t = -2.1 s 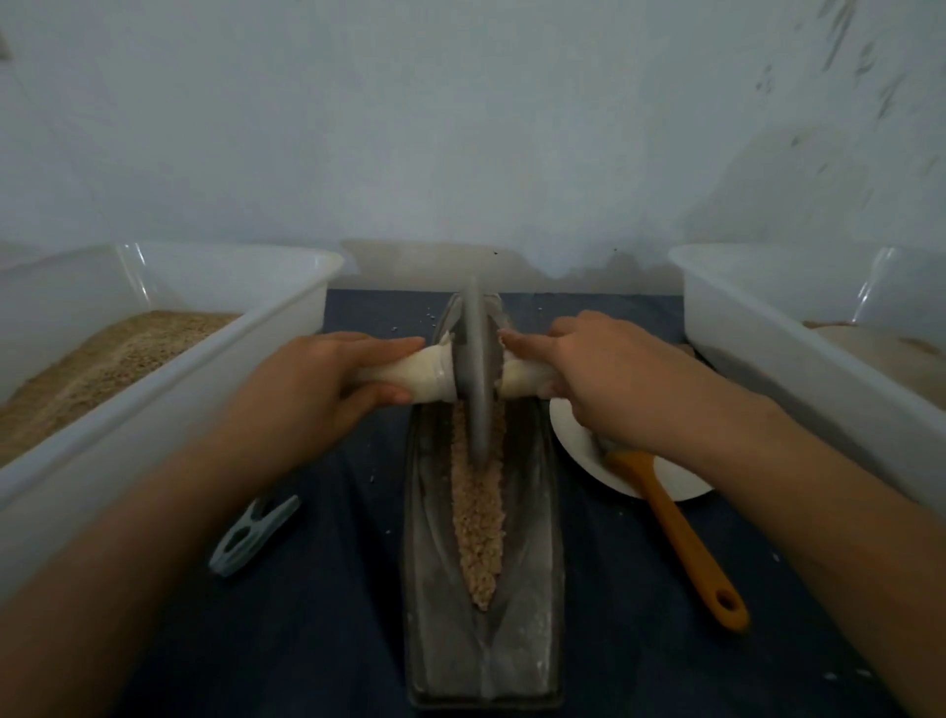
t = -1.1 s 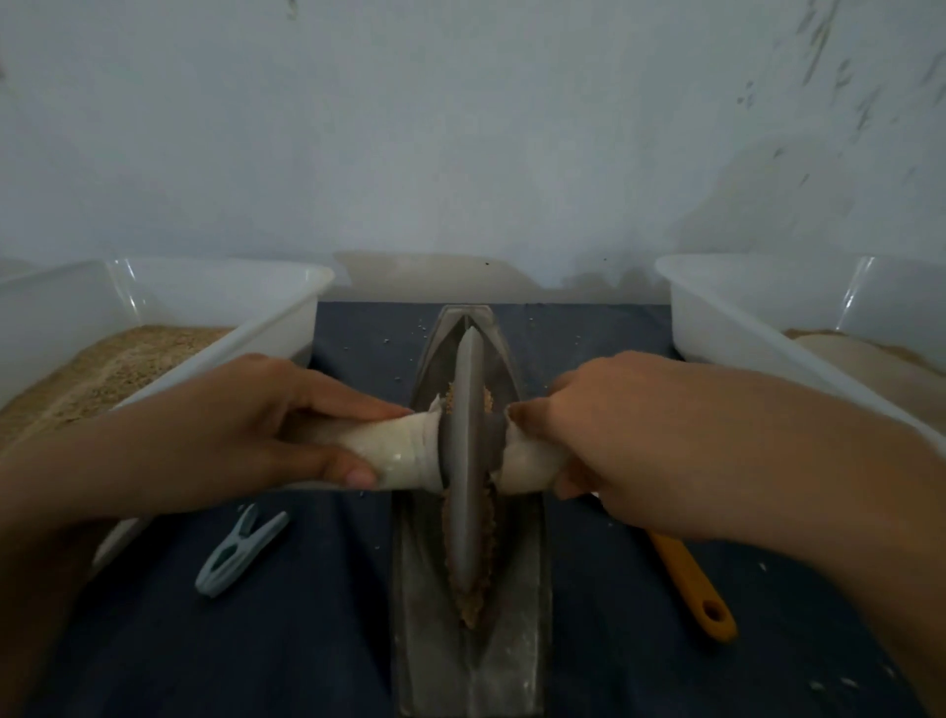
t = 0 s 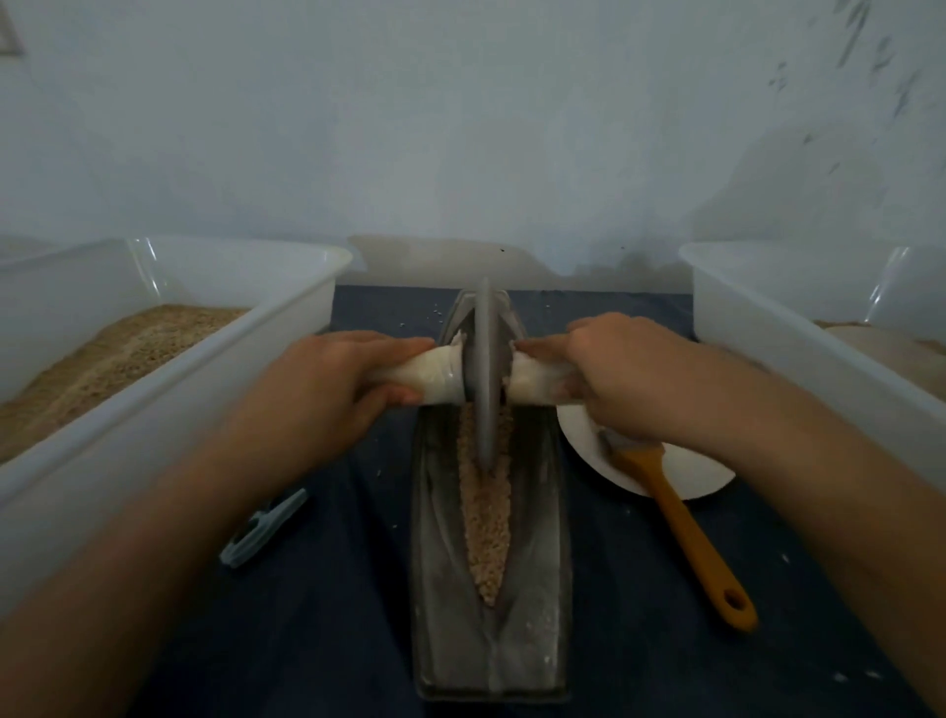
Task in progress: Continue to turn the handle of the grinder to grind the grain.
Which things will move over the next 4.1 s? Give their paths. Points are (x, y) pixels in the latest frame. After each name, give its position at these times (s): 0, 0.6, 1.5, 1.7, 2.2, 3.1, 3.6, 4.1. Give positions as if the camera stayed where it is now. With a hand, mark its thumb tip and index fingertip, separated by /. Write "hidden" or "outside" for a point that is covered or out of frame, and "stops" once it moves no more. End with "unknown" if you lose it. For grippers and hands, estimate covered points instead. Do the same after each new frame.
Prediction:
metal grinding wheel with white handles: (486, 376) (494, 404) (487, 368) (483, 386) (481, 370) (484, 374) (480, 402) (479, 434)
left hand: (415, 389)/(441, 329) (426, 422)/(471, 355) (416, 379)/(435, 321) (419, 406)/(448, 348) (410, 379)/(430, 334) (417, 390)/(442, 330) (420, 421)/(458, 371) (386, 466)/(456, 399)
right hand: (563, 365)/(493, 310) (572, 397)/(522, 369) (534, 366)/(488, 299) (529, 391)/(481, 328) (534, 366)/(486, 300) (533, 380)/(489, 313) (534, 399)/(481, 344) (537, 446)/(501, 401)

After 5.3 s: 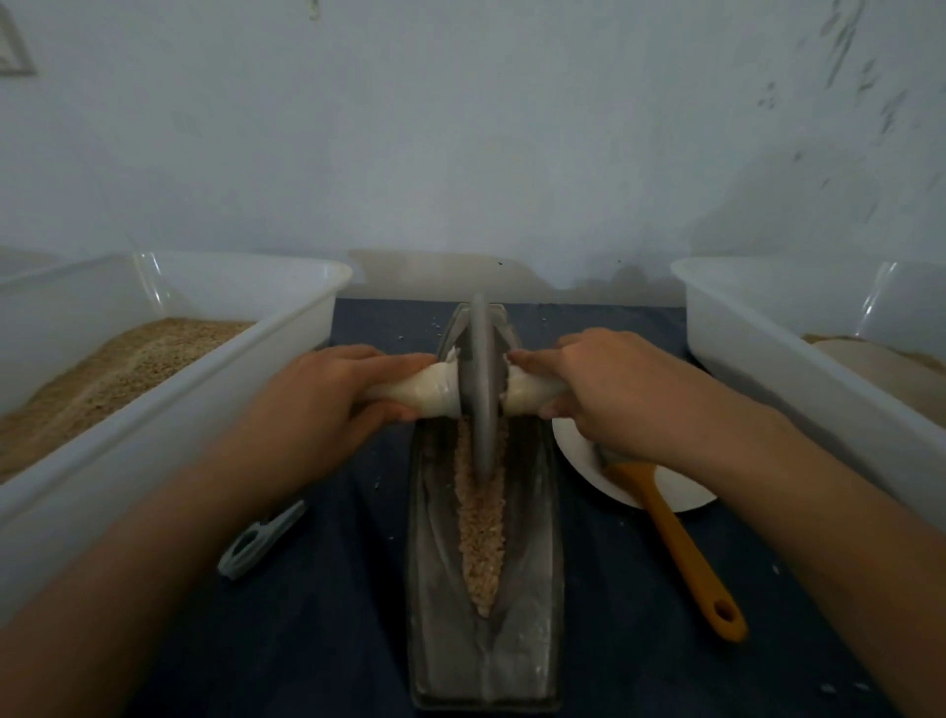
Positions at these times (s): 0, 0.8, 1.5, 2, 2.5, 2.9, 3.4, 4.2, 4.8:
metal grinding wheel with white handles: (482, 388) (479, 397) (482, 378) (488, 427) (481, 435) (484, 385) (478, 455) (470, 431) (480, 446)
left hand: (417, 403)/(450, 339) (416, 414)/(448, 351) (416, 395)/(438, 332) (420, 455)/(475, 387) (403, 465)/(464, 388) (415, 400)/(440, 335) (385, 485)/(459, 417) (399, 462)/(449, 413) (391, 478)/(464, 409)
right hand: (524, 382)/(483, 321) (526, 390)/(486, 340) (527, 378)/(487, 308) (545, 425)/(512, 390) (534, 445)/(513, 412) (558, 384)/(494, 323) (532, 471)/(508, 434) (531, 425)/(496, 388) (532, 466)/(516, 430)

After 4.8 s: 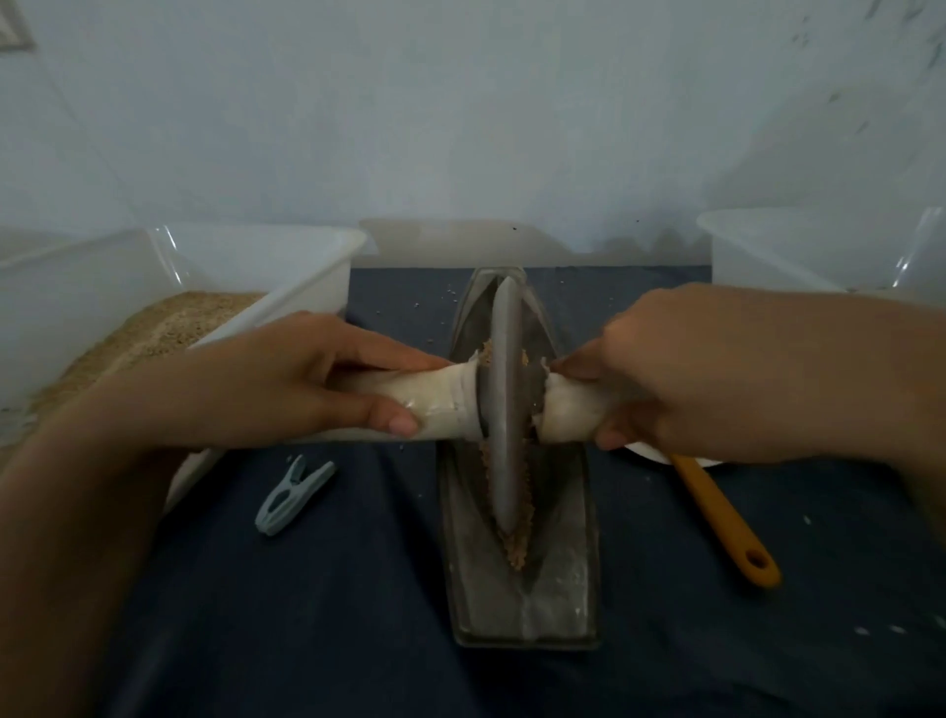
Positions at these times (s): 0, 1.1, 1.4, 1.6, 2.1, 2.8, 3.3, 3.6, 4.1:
metal grinding wheel with white handles: (507, 401) (506, 337) (510, 397) (504, 387) (509, 396) (501, 382) (507, 341) (502, 401) (504, 351)
left hand: (421, 431)/(490, 363) (437, 354)/(458, 290) (429, 433)/(490, 355) (440, 416)/(489, 359) (430, 430)/(489, 361) (429, 410)/(479, 347) (439, 357)/(461, 291) (427, 439)/(489, 357) (435, 377)/(459, 314)
right hand: (560, 421)/(542, 387) (559, 336)/(515, 270) (565, 416)/(524, 371) (561, 392)/(526, 356) (563, 399)/(524, 364) (564, 381)/(531, 353) (557, 337)/(506, 277) (560, 399)/(530, 375) (554, 341)/(503, 280)

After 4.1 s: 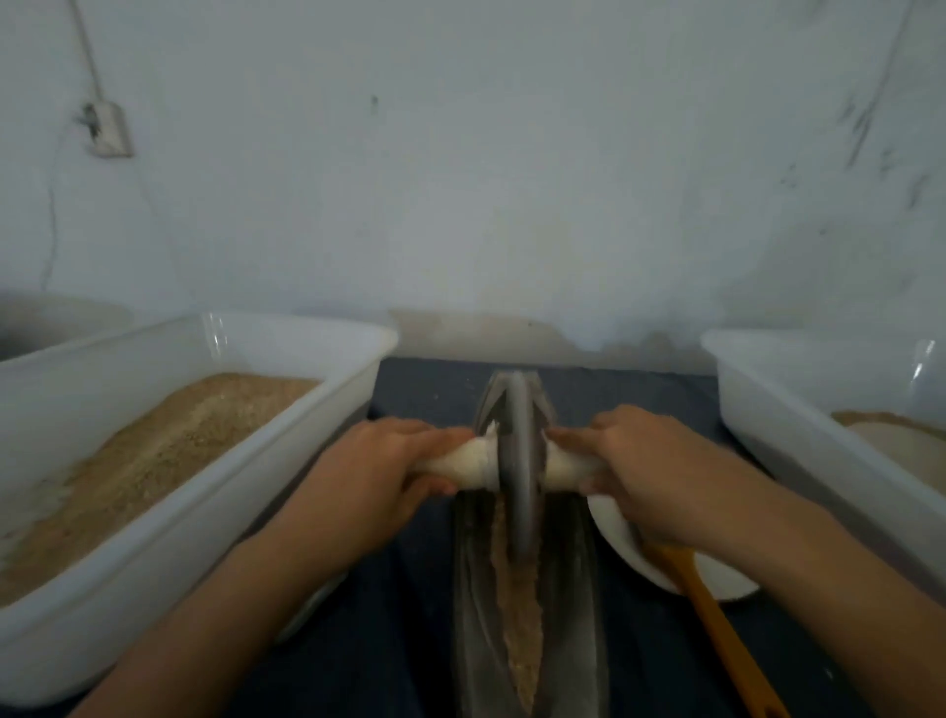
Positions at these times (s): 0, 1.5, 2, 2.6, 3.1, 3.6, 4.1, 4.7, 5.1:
metal grinding wheel with white handles: (520, 463) (527, 475) (523, 450) (530, 493) (527, 518) (528, 457) (522, 494) (525, 534) (524, 458)
left hand: (454, 485)/(480, 426) (459, 488)/(489, 433) (462, 459)/(476, 403) (457, 505)/(486, 458) (453, 537)/(495, 487) (463, 472)/(479, 414) (455, 509)/(482, 468) (443, 546)/(491, 504) (465, 462)/(481, 405)
right hand: (568, 457)/(522, 394) (564, 478)/(518, 422) (578, 449)/(527, 388) (593, 488)/(524, 448) (572, 524)/(526, 485) (564, 457)/(524, 395) (568, 484)/(508, 428) (572, 540)/(522, 482) (561, 457)/(522, 388)

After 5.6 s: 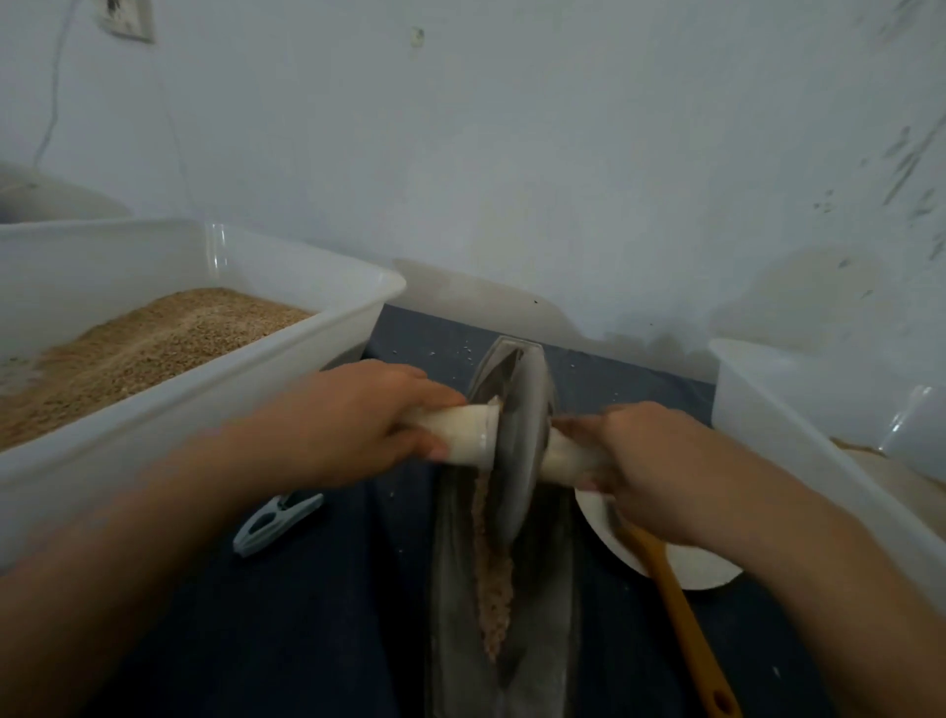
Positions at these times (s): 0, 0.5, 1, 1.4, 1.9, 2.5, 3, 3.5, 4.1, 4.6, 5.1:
metal grinding wheel with white handles: (520, 446) (520, 490) (517, 425) (531, 488) (524, 466) (523, 422) (516, 433) (518, 495) (522, 478) (519, 412) (525, 466)
left hand: (452, 440)/(486, 402) (445, 488)/(506, 436) (457, 427)/(486, 370) (453, 483)/(511, 423) (449, 465)/(501, 420) (458, 424)/(486, 370) (452, 430)/(479, 395) (429, 496)/(486, 458) (447, 473)/(501, 433) (459, 406)/(484, 353) (450, 466)/(496, 420)
right hand: (575, 445)/(524, 388) (567, 511)/(537, 467) (550, 425)/(523, 351) (571, 509)/(533, 455) (564, 483)/(533, 435) (555, 431)/(529, 358) (572, 427)/(521, 353) (555, 507)/(508, 438) (566, 498)/(523, 445) (569, 418)/(538, 348) (573, 475)/(525, 426)

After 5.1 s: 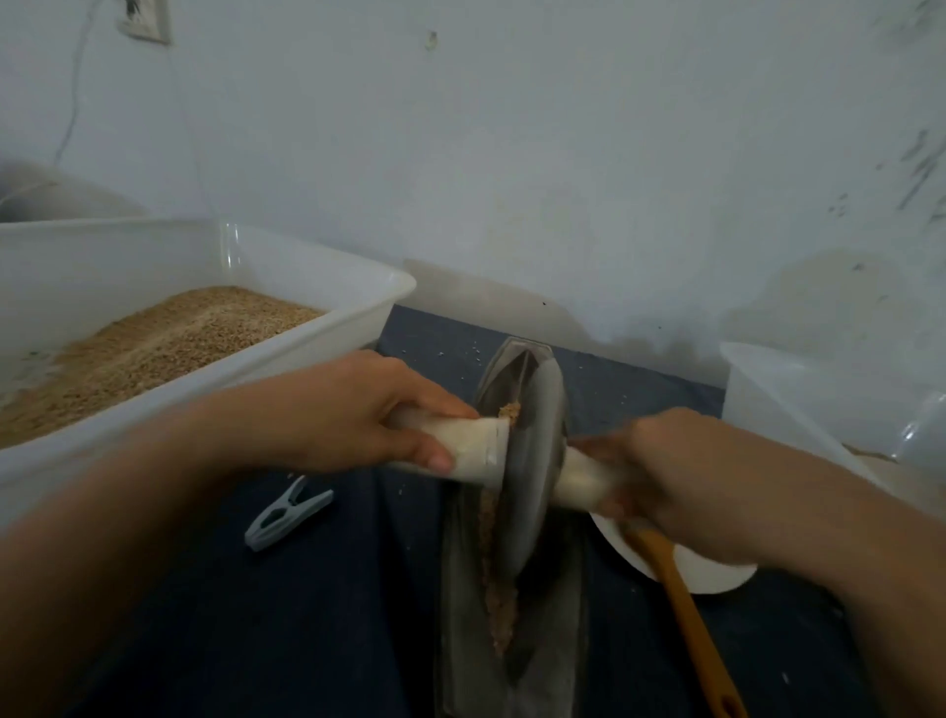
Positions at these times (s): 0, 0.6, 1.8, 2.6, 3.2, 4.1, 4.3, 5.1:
metal grinding wheel with white handles: (534, 466) (534, 498) (524, 425) (528, 444) (531, 412) (526, 445) (528, 501) (522, 496)
left hand: (460, 464)/(505, 420) (444, 486)/(506, 448) (458, 427)/(489, 379) (461, 444)/(500, 399) (467, 404)/(495, 351) (455, 449)/(504, 405) (435, 496)/(499, 455) (438, 494)/(503, 458)
right hand: (582, 476)/(534, 426) (580, 540)/(543, 486) (559, 431)/(530, 362) (565, 453)/(526, 394) (573, 419)/(549, 346) (566, 452)/(531, 398) (572, 521)/(527, 453) (568, 514)/(524, 448)

